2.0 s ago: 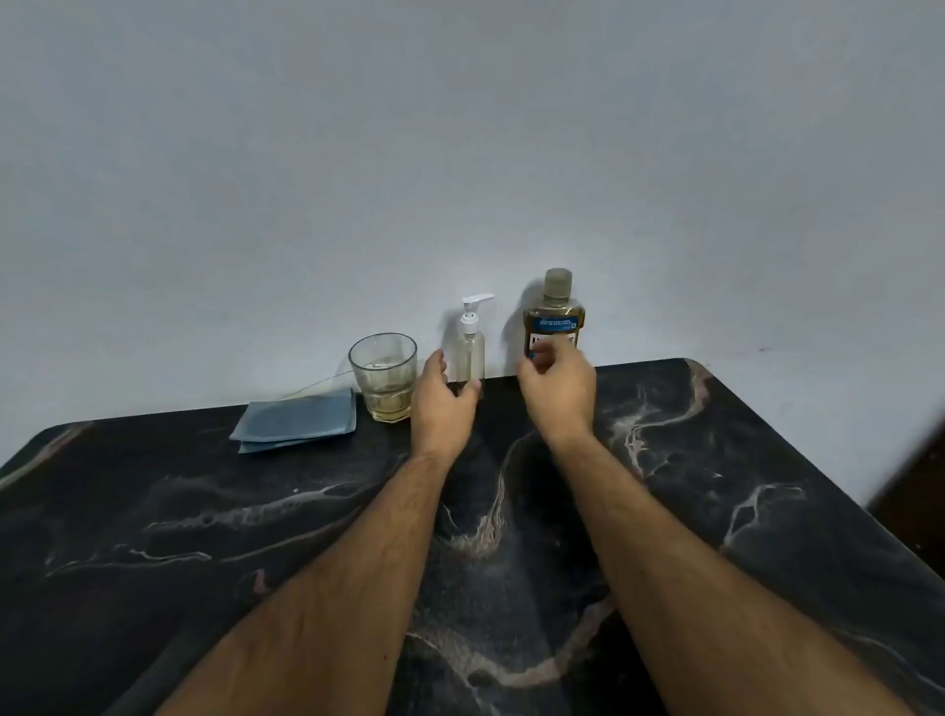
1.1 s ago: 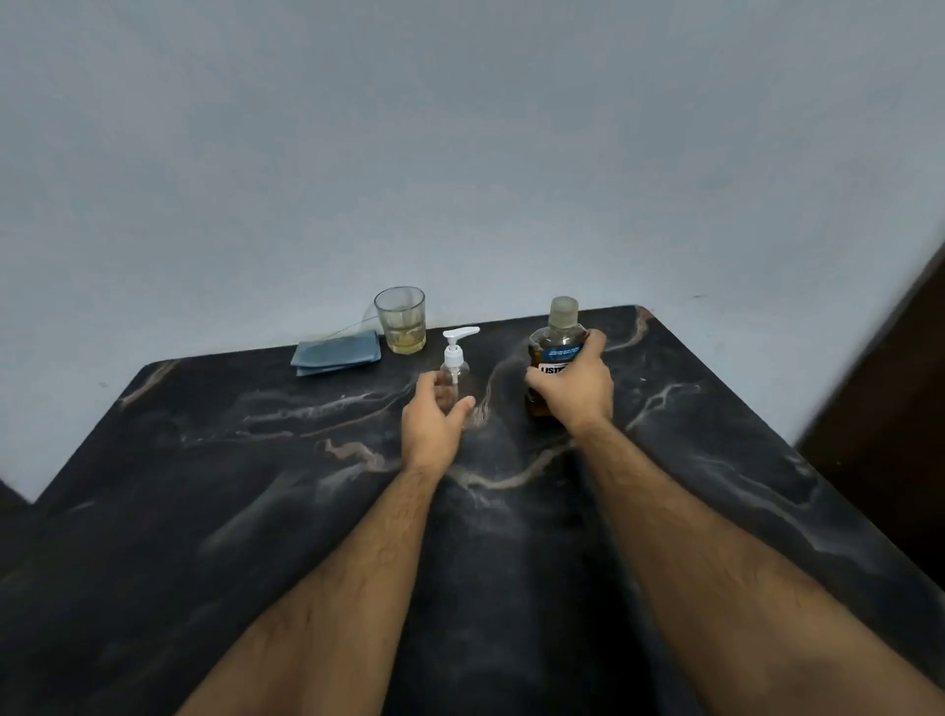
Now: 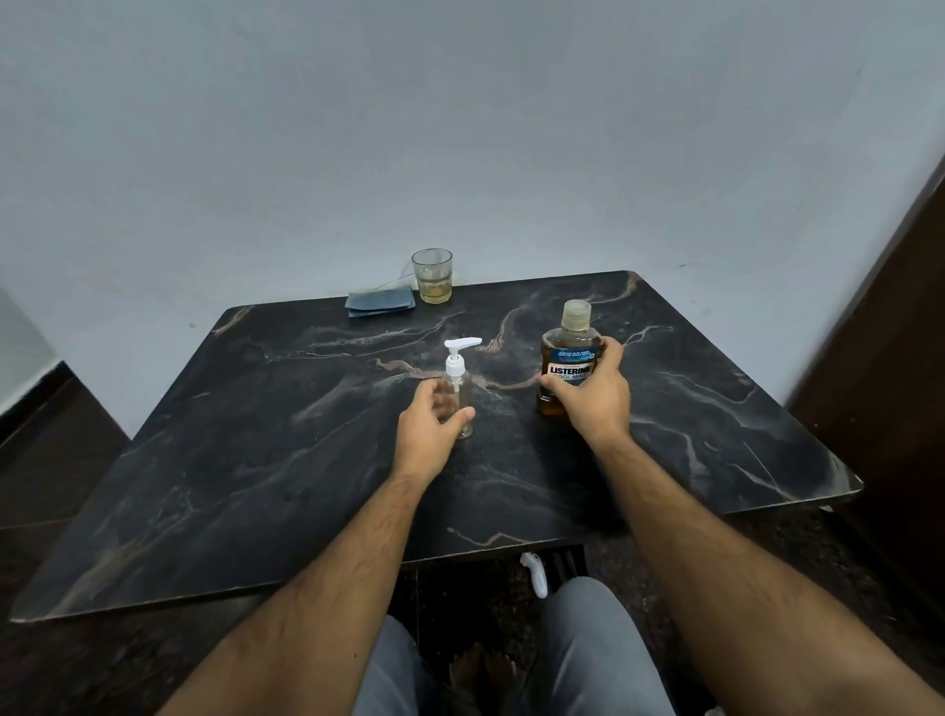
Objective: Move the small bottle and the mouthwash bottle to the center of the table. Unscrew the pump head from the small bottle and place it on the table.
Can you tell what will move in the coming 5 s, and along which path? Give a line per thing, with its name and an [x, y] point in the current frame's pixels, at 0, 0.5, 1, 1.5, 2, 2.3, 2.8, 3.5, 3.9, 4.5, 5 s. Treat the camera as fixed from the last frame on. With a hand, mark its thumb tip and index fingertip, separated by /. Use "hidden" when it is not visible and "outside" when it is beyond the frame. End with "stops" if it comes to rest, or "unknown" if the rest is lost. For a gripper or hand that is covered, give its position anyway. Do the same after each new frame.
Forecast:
white pump head with tube: [455, 362] [455, 367] [456, 363] [454, 368] [454, 366] [455, 365] [454, 367] [392, 316] [346, 328] [386, 422] [400, 426]
left hand: [473, 410]/[450, 385] [481, 428]/[435, 374] [461, 374]/[469, 353] [480, 374]/[455, 373] [455, 378]/[465, 365] [474, 378]/[459, 357] [460, 380]/[458, 351] [408, 323]/[393, 315] [358, 328]/[362, 328] [402, 417]/[383, 432] [411, 403]/[409, 396]
right hand: [542, 377]/[594, 341] [509, 419]/[509, 399] [442, 407]/[450, 377] [449, 412]/[456, 377] [445, 414]/[451, 389] [446, 415]/[453, 382] [443, 414]/[451, 389] stops

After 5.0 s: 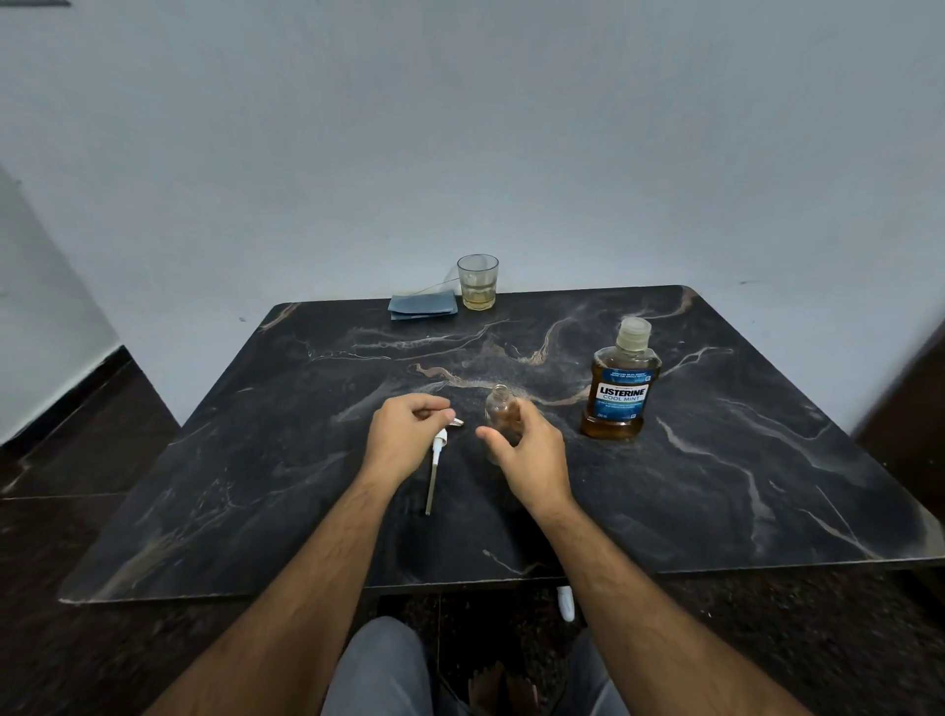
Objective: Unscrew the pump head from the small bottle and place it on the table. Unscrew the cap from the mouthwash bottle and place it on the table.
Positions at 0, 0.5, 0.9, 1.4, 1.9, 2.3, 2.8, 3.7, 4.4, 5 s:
Listerine mouthwash bottle: [622, 391] [622, 391] [622, 391] [623, 395] [625, 397] [627, 397] [623, 397] [625, 401] [624, 395] [661, 398]
translucent mouthwash cap: [633, 334] [633, 334] [633, 334] [634, 332] [635, 336] [633, 336] [630, 337] [631, 336] [616, 303] [592, 389]
left hand: [451, 415]/[450, 407] [469, 421]/[472, 410] [591, 402]/[594, 386] [646, 339]/[639, 307] [652, 336]/[631, 314] [655, 337]/[632, 314] [642, 347]/[643, 325] [630, 352]/[624, 312] [625, 309]/[605, 285] [601, 388]/[593, 372]
right hand: [477, 429]/[494, 408] [526, 436]/[549, 404] [638, 394]/[667, 367] [615, 398]/[620, 372] [611, 394]/[630, 374] [612, 394]/[628, 373] [612, 397]/[628, 375] [610, 399]/[629, 379] [612, 397]/[631, 376] [651, 400]/[673, 384]

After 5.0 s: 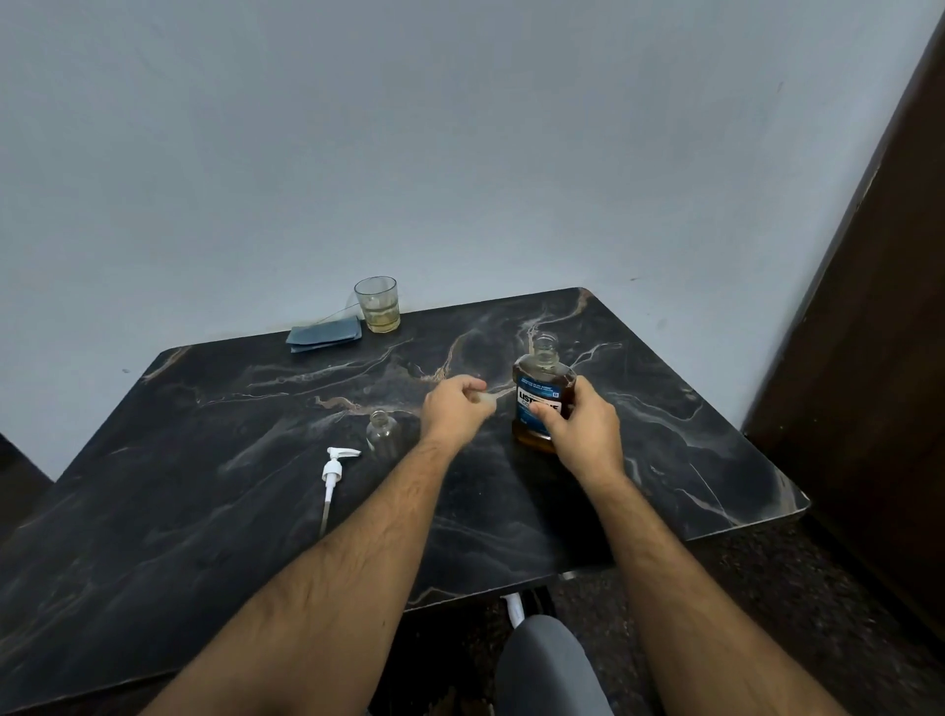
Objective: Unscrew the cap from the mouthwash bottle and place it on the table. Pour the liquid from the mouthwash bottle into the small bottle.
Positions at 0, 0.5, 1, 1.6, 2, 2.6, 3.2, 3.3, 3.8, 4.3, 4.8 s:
small clear plastic bottle: [384, 440] [384, 440] [384, 440] [384, 440] [378, 447] [392, 447] [399, 446] [399, 446] [403, 448] stops
Listerine mouthwash bottle: [540, 402] [540, 401] [541, 399] [503, 426] [489, 432] [476, 430] [486, 442] [488, 442] [496, 443] [500, 435] [504, 433]
left hand: [491, 398]/[484, 383] [483, 407]/[477, 375] [495, 420]/[484, 390] [404, 461]/[348, 435] [404, 456]/[370, 428] [410, 460]/[382, 421] [408, 462]/[385, 416] [408, 461]/[385, 415] [411, 464]/[392, 417] stops
right hand: [534, 404]/[554, 386] [531, 405]/[552, 390] [531, 406]/[552, 388] [493, 435]/[508, 410] [480, 440]/[497, 416] [459, 440]/[467, 407] [474, 462]/[480, 414] [477, 464]/[479, 412] [486, 464]/[485, 416] [492, 451]/[485, 401] [496, 447]/[488, 398]

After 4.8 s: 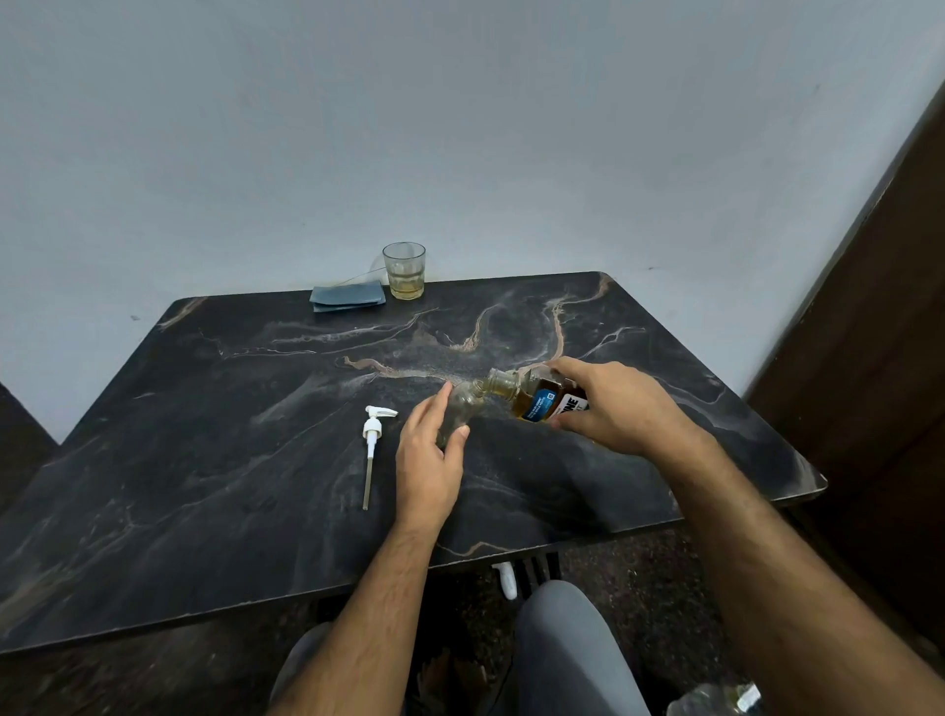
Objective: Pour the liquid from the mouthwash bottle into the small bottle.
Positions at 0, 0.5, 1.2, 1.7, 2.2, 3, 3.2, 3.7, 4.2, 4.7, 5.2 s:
Listerine mouthwash bottle: [557, 400] [556, 398] [556, 400] [557, 398] [557, 397] [556, 396] [555, 396] [552, 398] [548, 400] [596, 393] [587, 392]
right hand: [549, 413]/[541, 366] [550, 411]/[541, 363] [549, 409]/[541, 358] [550, 408]/[539, 358] [551, 409]/[540, 358] [552, 406]/[540, 356] [552, 405]/[539, 355] [547, 410]/[538, 365] [531, 407]/[545, 370] [579, 385]/[611, 361] [566, 390]/[599, 363]

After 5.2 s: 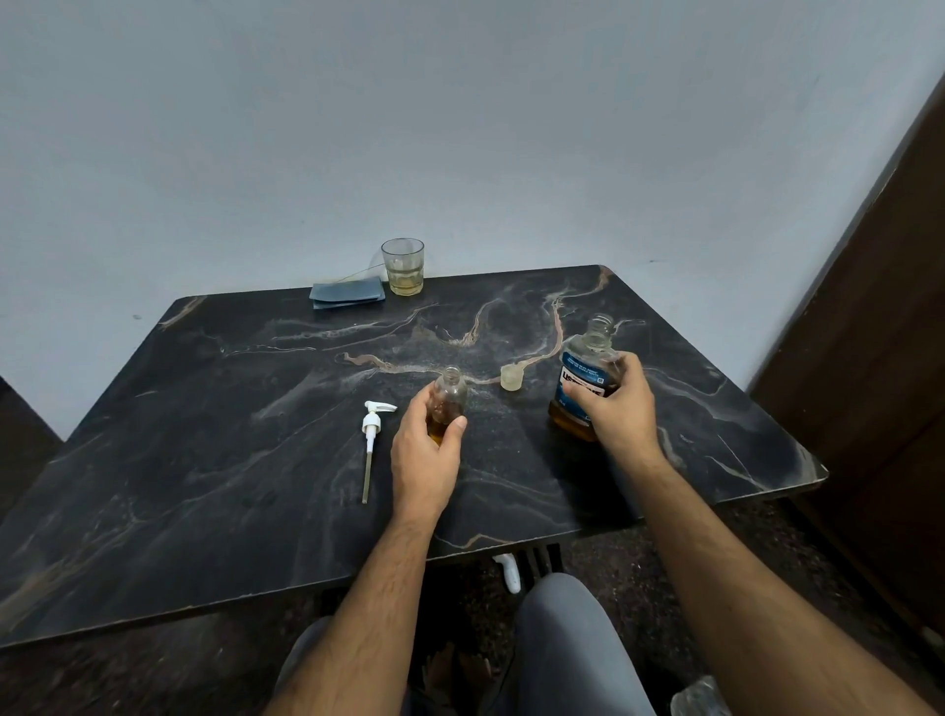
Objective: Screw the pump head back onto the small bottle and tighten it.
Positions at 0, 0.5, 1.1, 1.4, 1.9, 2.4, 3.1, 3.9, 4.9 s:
white pump head with tube: [371, 424] [371, 424] [371, 424] [371, 424] [375, 418] [376, 280] [445, 329] [444, 373] [442, 371]
left hand: [460, 419]/[434, 383] [460, 422]/[437, 389] [385, 402]/[383, 383] [359, 396]/[349, 413] [386, 407]/[374, 421] [381, 275]/[379, 272] [451, 337]/[448, 317] [434, 383]/[447, 350] [466, 370]/[436, 365]
right hand: [564, 382]/[597, 355] [578, 382]/[634, 345] [469, 428]/[476, 408] [429, 429]/[450, 391] [431, 428]/[445, 398] stops

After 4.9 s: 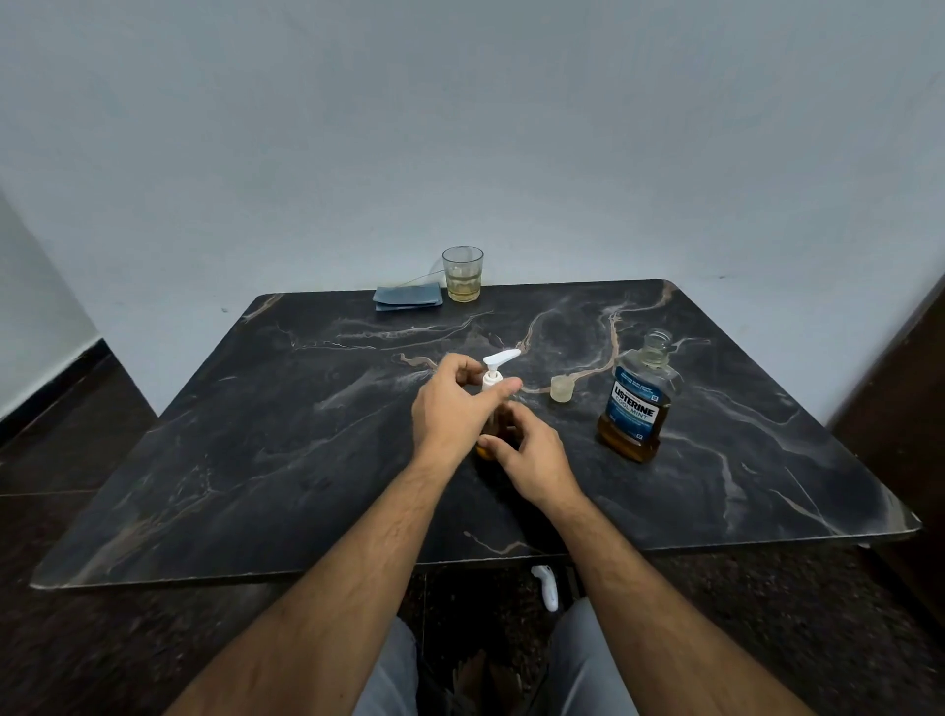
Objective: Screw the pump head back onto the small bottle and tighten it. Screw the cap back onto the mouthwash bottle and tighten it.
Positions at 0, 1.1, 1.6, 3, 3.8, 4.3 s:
small clear plastic bottle: [493, 425] [492, 425] [491, 431] [443, 412] stops
white pump head with tube: [492, 376] [492, 377] [491, 382] [439, 368] stops
Listerine mouthwash bottle: [636, 403] [636, 403] [636, 403] [636, 403] [640, 407] [616, 406]
translucent mouthwash cap: [561, 388] [561, 388] [561, 388] [544, 365] [695, 308] [633, 331]
left hand: [515, 377]/[486, 371] [508, 378]/[492, 385] [505, 402]/[497, 386] [494, 424]/[492, 411] [638, 408]/[626, 373] [609, 405]/[600, 381]
right hand: [481, 438]/[490, 408] [480, 441]/[489, 412] [483, 447]/[488, 413] [536, 358]/[548, 359] [681, 326]/[677, 294] [630, 317]/[606, 311]

